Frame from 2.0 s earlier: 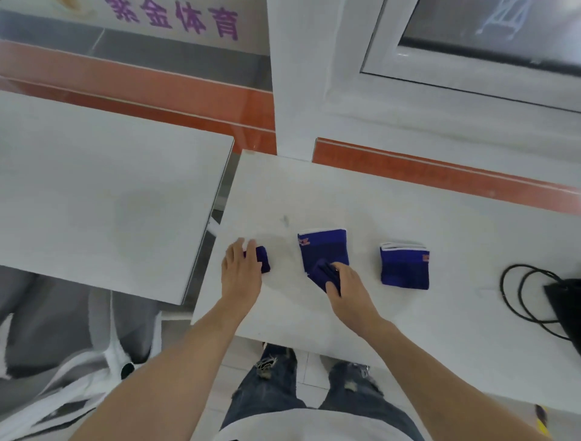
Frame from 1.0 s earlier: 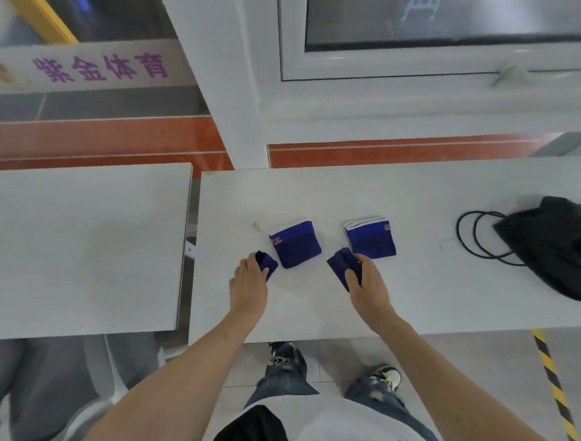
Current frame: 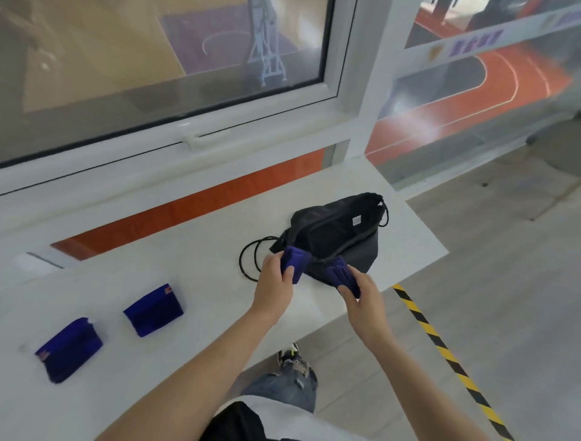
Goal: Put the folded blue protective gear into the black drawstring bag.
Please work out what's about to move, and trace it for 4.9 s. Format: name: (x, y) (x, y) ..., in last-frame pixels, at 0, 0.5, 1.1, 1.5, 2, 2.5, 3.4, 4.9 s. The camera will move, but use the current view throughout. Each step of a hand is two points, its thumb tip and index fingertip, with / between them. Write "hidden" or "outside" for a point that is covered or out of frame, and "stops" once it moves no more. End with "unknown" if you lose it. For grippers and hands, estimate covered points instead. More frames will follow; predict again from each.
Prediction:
small folded blue sleeve: (294, 263) (323, 216) (336, 227) (339, 236) (336, 234) hidden hidden hidden
small folded blue sleeve: (342, 275) (357, 220) (347, 225) (353, 229) (345, 228) hidden hidden hidden
blue pad with white trim: (70, 349) (70, 349) (70, 349) (70, 349) (70, 349) (70, 349) (70, 349) (81, 345)
left hand: (288, 267)/(287, 254) (320, 219)/(315, 212) (332, 229)/(327, 221) (335, 238)/(333, 232) (329, 239)/(329, 236) (330, 233)/(325, 233) (156, 370)/(152, 361) (78, 362)/(62, 330)
right hand: (342, 286)/(346, 268) (363, 228)/(360, 216) (356, 222)/(343, 220) (361, 224)/(349, 225) (355, 225)/(345, 222) (353, 221)/(347, 218) (224, 313)/(217, 307) (152, 322)/(147, 295)

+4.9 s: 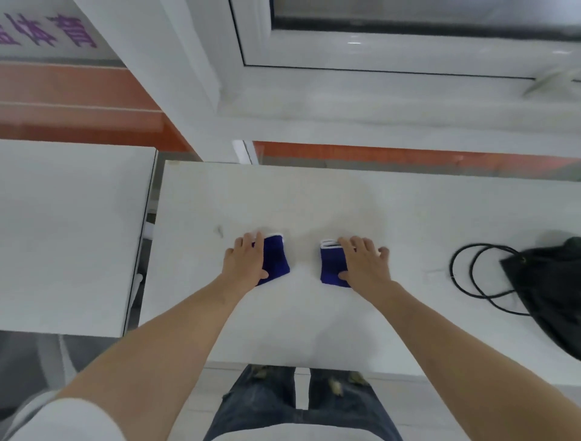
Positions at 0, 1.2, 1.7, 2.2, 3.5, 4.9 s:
blue pad with white trim: (270, 258) (364, 276) outside outside outside outside
blue pad with white trim: (340, 264) (440, 331) outside outside outside hidden
left hand: (265, 274)/(257, 234) (350, 270)/(347, 258) (575, 356)/(569, 340) outside outside outside
right hand: (342, 276)/(343, 243) (440, 306)/(435, 317) outside outside outside outside

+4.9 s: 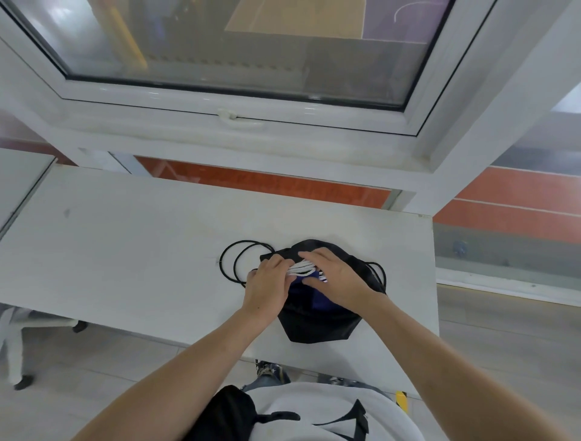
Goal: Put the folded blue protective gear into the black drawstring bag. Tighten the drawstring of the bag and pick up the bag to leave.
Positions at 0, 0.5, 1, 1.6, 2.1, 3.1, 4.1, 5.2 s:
blue pad with white trim: (303, 274) (316, 263) (304, 275) (299, 282) (294, 283) hidden hidden hidden
black drawstring bag: (317, 292) (316, 292) (319, 292) (318, 288) (317, 291) (320, 256) (312, 263) (314, 252)
left hand: (291, 273)/(292, 262) (282, 267)/(274, 257) (265, 253)/(269, 263) (279, 242)/(283, 245) (274, 256)/(275, 263) (257, 201)/(267, 219) (242, 218)/(255, 219) (204, 197)/(200, 206)
right hand: (305, 279)/(302, 253) (335, 265)/(332, 258) (320, 282)/(317, 276) (307, 286)/(302, 272) (367, 289)/(380, 273) (386, 225)/(387, 244) (382, 248)/(378, 240) (432, 221)/(425, 242)

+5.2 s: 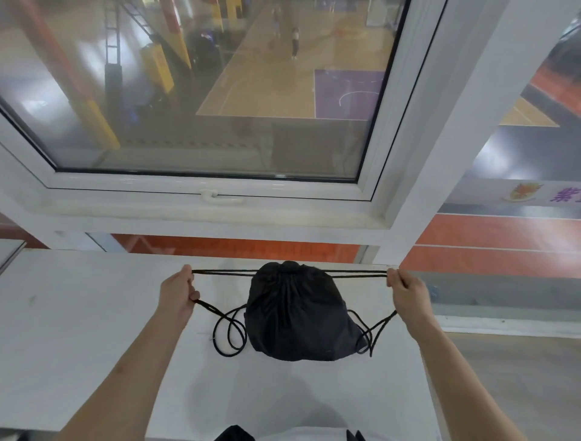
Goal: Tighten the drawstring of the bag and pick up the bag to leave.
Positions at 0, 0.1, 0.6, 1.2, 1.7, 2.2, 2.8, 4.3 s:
black drawstring bag: (298, 312) (298, 311) (297, 317) (283, 324) (290, 342) outside hidden hidden
left hand: (191, 269)/(188, 279) (179, 270)/(177, 280) (218, 294)/(221, 306) (226, 303)/(224, 288) (207, 368)/(195, 357) outside unknown
right hand: (395, 271)/(393, 290) (404, 271)/(399, 289) (358, 273)/(357, 279) (271, 299)/(277, 270) (252, 323)/(250, 296) outside unknown

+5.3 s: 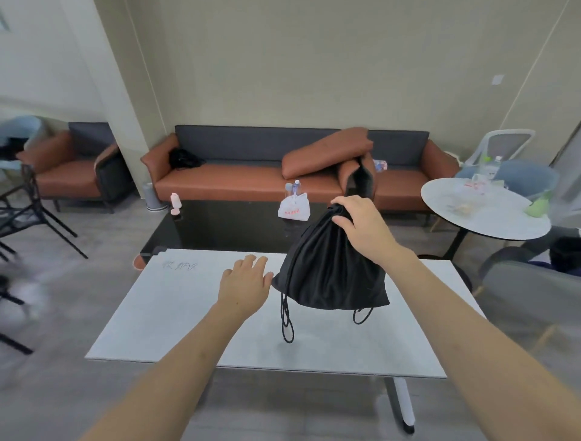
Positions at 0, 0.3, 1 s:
black drawstring bag: (330, 263) (323, 280) (324, 294)
left hand: (268, 270)/(263, 258) (279, 260)/(274, 250) (290, 261)/(286, 255)
right hand: (336, 218)/(334, 204) (327, 253)/(327, 243) (326, 274)/(326, 259)

